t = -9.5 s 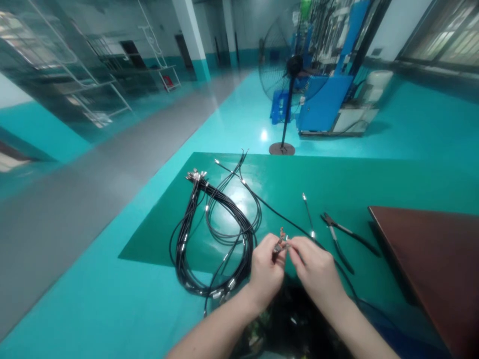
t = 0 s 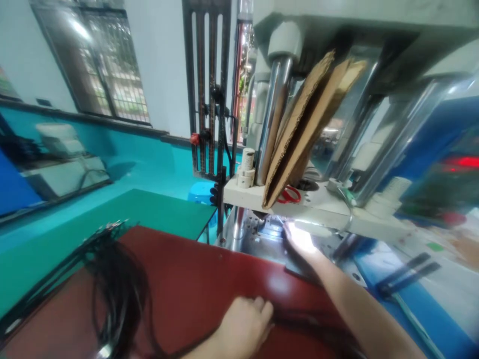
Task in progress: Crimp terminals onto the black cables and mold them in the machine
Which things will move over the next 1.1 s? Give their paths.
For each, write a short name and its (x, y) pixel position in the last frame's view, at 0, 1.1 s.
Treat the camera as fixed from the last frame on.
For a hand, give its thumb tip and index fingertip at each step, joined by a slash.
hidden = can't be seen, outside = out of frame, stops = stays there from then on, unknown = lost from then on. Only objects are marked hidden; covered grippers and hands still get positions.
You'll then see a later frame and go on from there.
small bunch of black cables with metal terminals: (292, 321) (319, 320)
left hand: (270, 326)/(267, 318) (297, 283)/(300, 269)
right hand: (283, 229)/(282, 230) (390, 317)/(371, 304)

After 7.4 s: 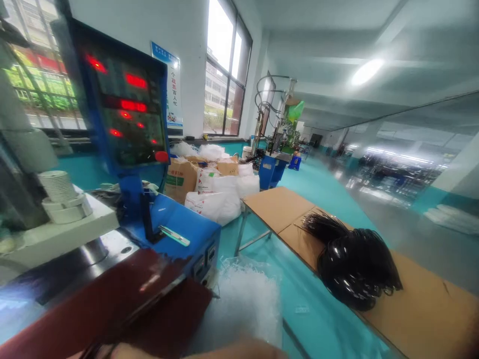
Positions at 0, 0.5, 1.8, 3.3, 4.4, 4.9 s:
slotted metal jig bar: (153, 299) (153, 299) (131, 325) outside outside outside

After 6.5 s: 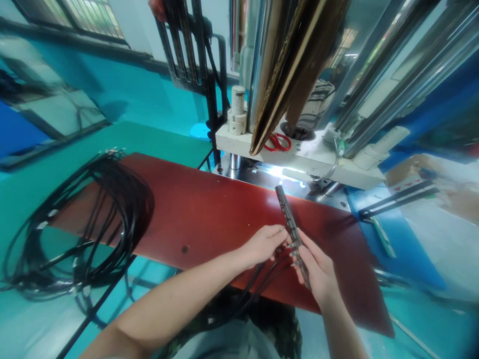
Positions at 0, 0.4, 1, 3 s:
small bunch of black cables with metal terminals: (262, 274) (263, 269) (264, 270) (279, 230)
slotted metal jig bar: (293, 235) (298, 234) (290, 234) (279, 212)
left hand: (289, 230)/(287, 242) (287, 228)/(282, 236) (289, 233)/(283, 241) (268, 151)/(270, 159)
right hand: (299, 244)/(297, 229) (303, 243)/(300, 229) (298, 245)/(294, 231) (315, 166)/(310, 166)

